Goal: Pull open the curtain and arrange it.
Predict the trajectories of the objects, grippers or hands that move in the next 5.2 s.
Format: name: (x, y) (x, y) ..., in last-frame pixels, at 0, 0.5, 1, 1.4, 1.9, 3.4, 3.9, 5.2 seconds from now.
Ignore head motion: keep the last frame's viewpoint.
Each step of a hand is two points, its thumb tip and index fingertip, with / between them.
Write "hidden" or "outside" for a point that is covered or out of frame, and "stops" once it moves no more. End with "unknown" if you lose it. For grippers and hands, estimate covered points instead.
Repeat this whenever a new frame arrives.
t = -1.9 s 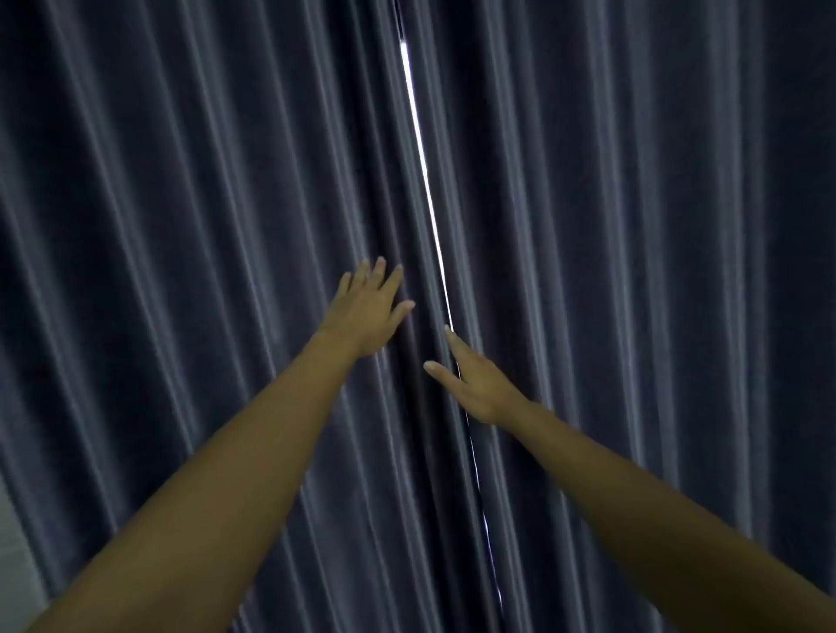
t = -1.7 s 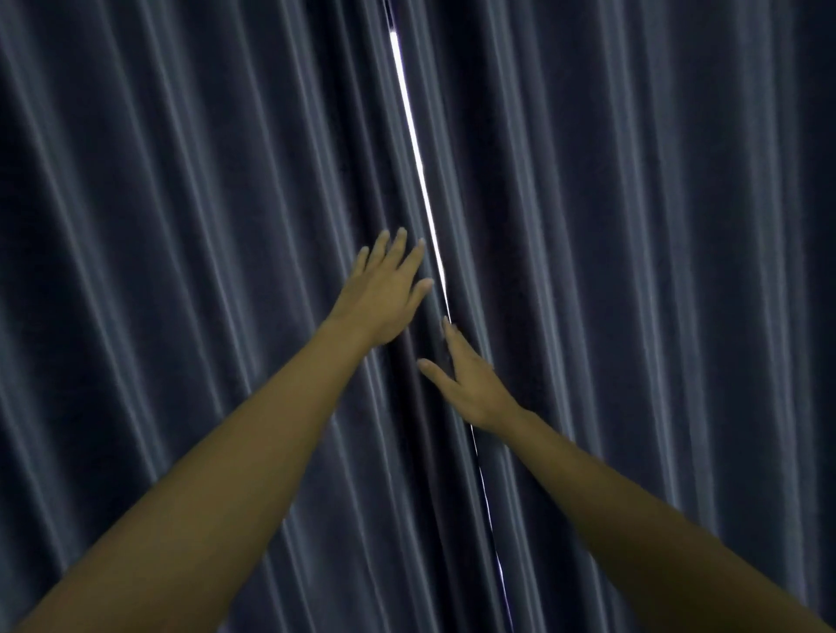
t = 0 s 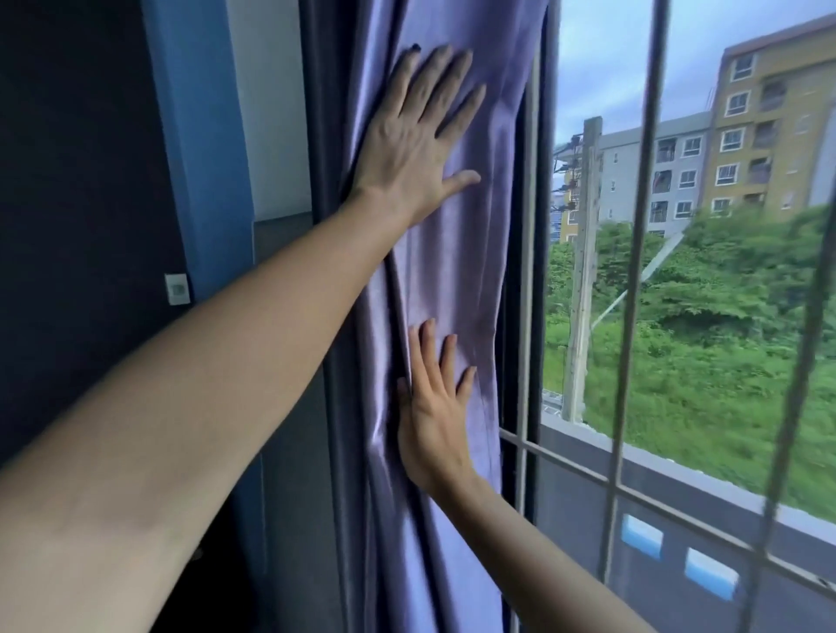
purple satin curtain panel: (425, 294) (333, 266) (346, 283) (364, 291) (383, 272) hidden hidden hidden
left hand: (482, 169)/(482, 71) (368, 192)/(362, 128) (383, 212)/(373, 155) (400, 183)/(395, 173) (592, 145)/(582, 123) unknown
right hand: (412, 379)/(423, 327) (327, 341)/(332, 304) (342, 341)/(348, 306) (357, 365)/(373, 327) (470, 423)/(475, 370) unknown

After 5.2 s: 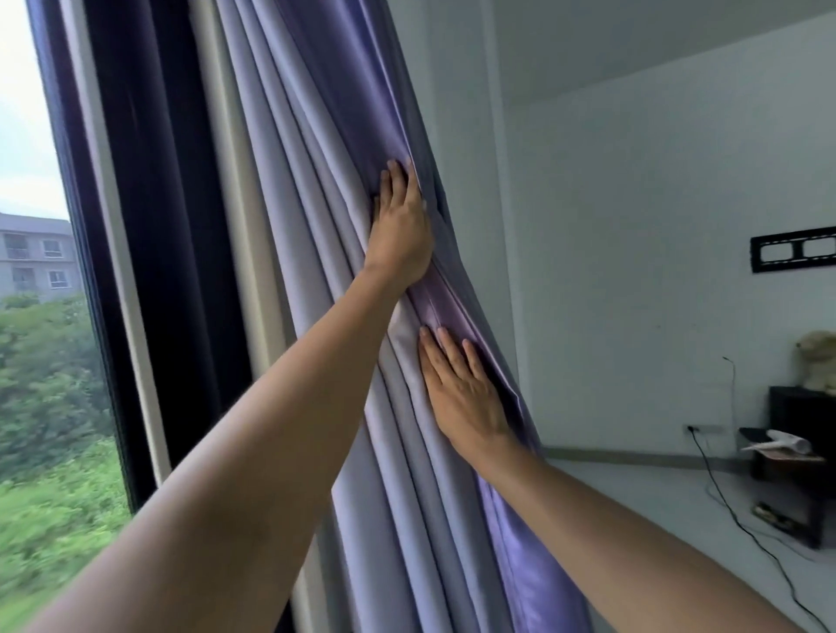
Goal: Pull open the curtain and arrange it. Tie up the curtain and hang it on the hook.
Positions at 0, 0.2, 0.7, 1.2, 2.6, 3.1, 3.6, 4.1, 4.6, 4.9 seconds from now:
purple satin curtain panel: (411, 313) (403, 319) (358, 368) (259, 491) (337, 488) (337, 489) (341, 571) (341, 554) (311, 552) (321, 561)
left hand: (415, 201)/(400, 160) (406, 204)/(391, 164) (372, 249)/(346, 204) (107, 338)/(58, 240) (106, 592)/outside outside outside outside outside outside
right hand: (443, 381)/(429, 342) (441, 389)/(426, 347) (406, 454)/(382, 414) outside (323, 539)/(331, 444) outside outside outside outside/(307, 605) (300, 544)/(340, 433)

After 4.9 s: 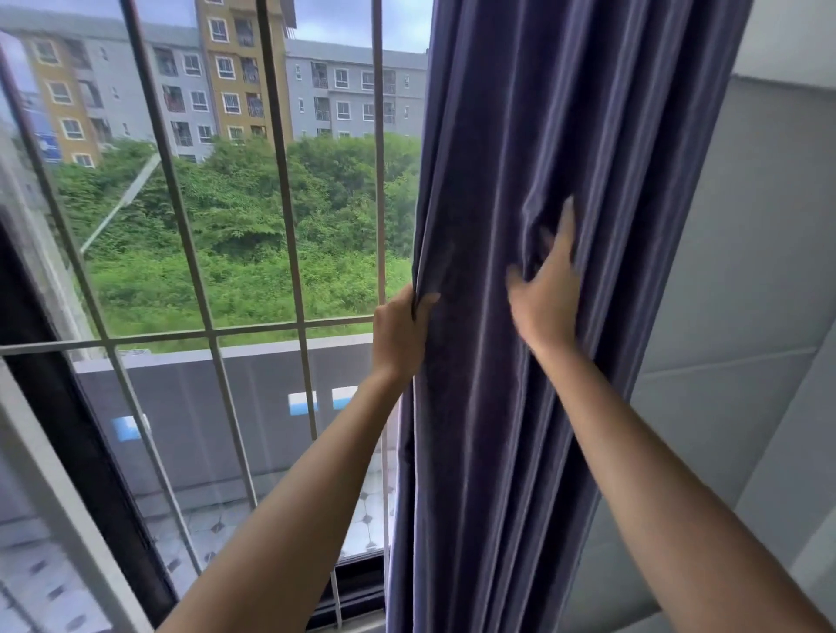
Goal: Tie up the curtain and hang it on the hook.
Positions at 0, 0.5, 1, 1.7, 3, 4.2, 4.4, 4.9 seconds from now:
purple satin curtain panel: (522, 281) (547, 286) (535, 309) (520, 295) (551, 272) (546, 267) (541, 293) (539, 304)
left hand: (431, 292)/(420, 317) (440, 311)/(443, 324) (483, 354)/(468, 311) (441, 382)/(455, 319) (473, 366)/(460, 320) (452, 377)/(454, 316) (446, 375)/(455, 314) (461, 371)/(472, 317)
right hand: (515, 267)/(573, 204) (470, 466)/(465, 433) (453, 482)/(449, 462) (553, 279)/(594, 242) (461, 506)/(454, 497) (496, 423)/(486, 423) (475, 447)/(473, 432) (468, 479)/(466, 440)

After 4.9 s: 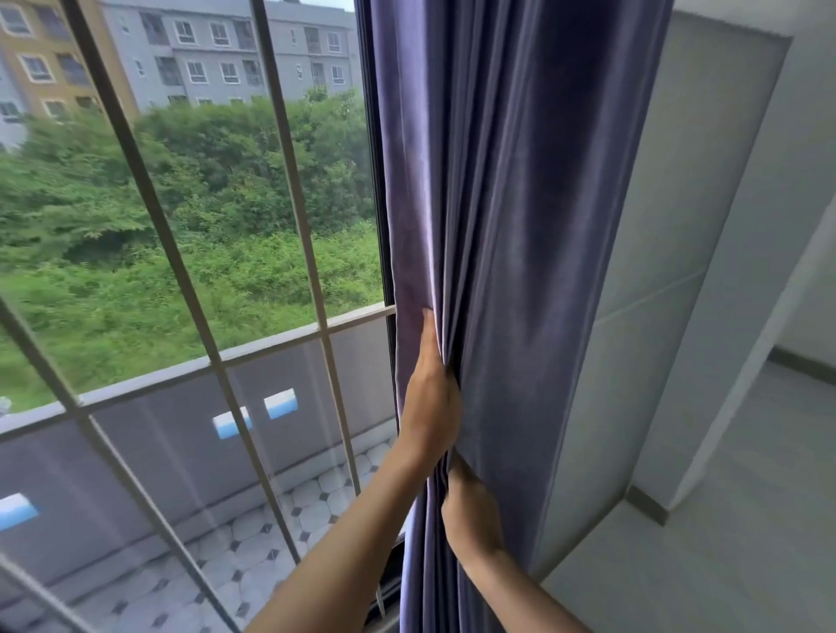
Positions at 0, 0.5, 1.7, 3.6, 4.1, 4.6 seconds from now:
purple satin curtain panel: (499, 281) (496, 284) (467, 247) hidden hidden (469, 326)
left hand: (433, 375)/(433, 310) (448, 370)/(432, 315) (431, 404)/(423, 324) unknown
right hand: (456, 482)/(445, 440) (437, 507)/(420, 458) (463, 418)/(470, 418) unknown

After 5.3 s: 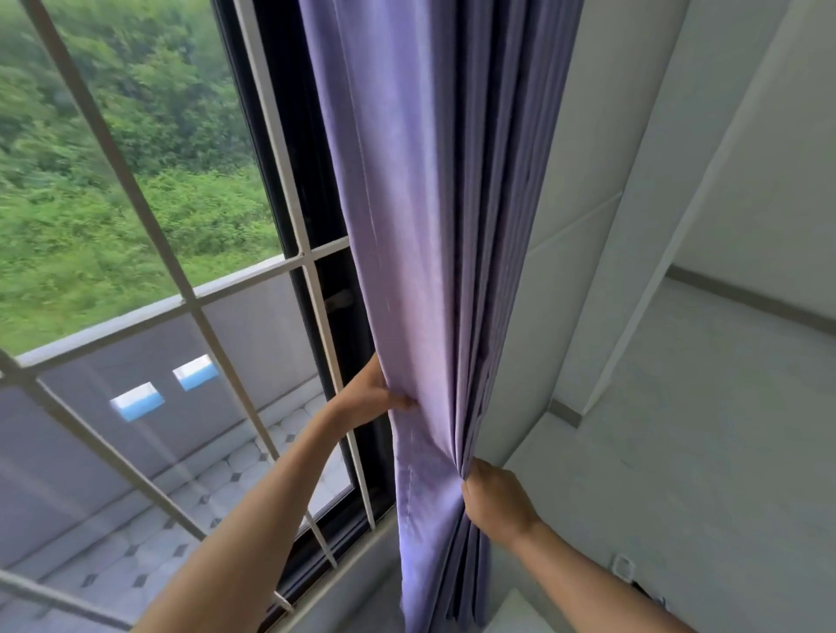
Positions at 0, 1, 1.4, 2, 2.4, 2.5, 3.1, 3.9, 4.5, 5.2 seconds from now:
purple satin curtain panel: (441, 274) (448, 271) (430, 271) (412, 279) (402, 280) (406, 281) (404, 291) (400, 295) (392, 293) (397, 297)
left hand: (414, 410)/(413, 360) (419, 417)/(423, 389) (390, 429)/(387, 444) (427, 428)/(405, 435) (398, 407)/(386, 429) (401, 408)/(389, 429) (390, 415)/(385, 421) unknown
right hand: (475, 493)/(465, 472) (482, 490)/(474, 464) (454, 480)/(449, 459) (425, 468)/(427, 457) (405, 425)/(424, 384) (400, 417)/(415, 375) (415, 409)/(422, 399) (419, 417)/(422, 406) (418, 412)/(414, 415) (441, 410)/(440, 402)

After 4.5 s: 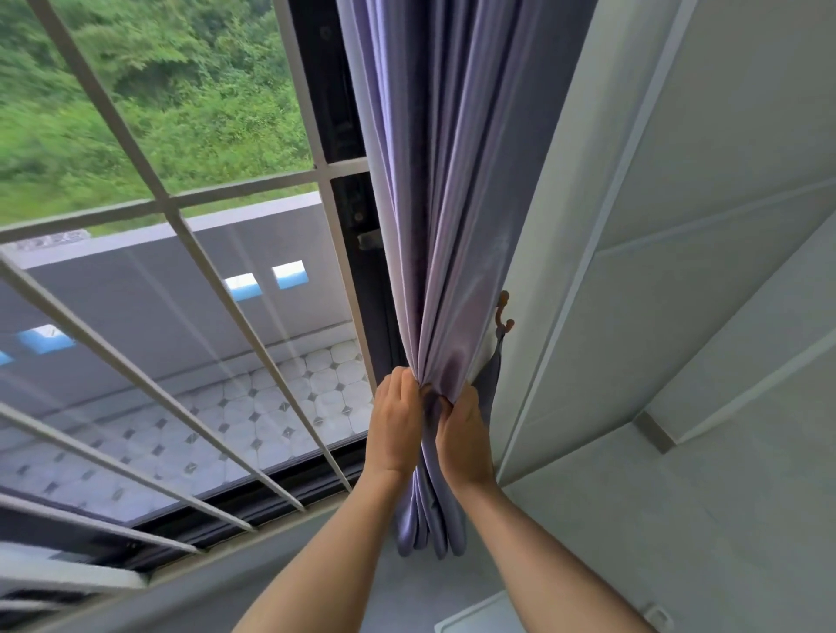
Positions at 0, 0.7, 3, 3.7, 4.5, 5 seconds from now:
purple satin curtain panel: (451, 241) (455, 248) (487, 248) (467, 252) (471, 260) (458, 260)
purple fabric curtain tieback: (487, 382) (471, 410) (435, 440) (435, 408) (472, 394) (473, 394)
left hand: (425, 385)/(422, 391) (415, 402)/(423, 398) (394, 425)/(420, 415) (394, 415)/(417, 401) (423, 407)/(432, 404) (418, 409)/(427, 401)
right hand: (441, 391)/(441, 390) (482, 391)/(486, 381) (387, 489)/(382, 483) (408, 412)/(446, 376) (454, 410)/(458, 399) (455, 410)/(462, 398)

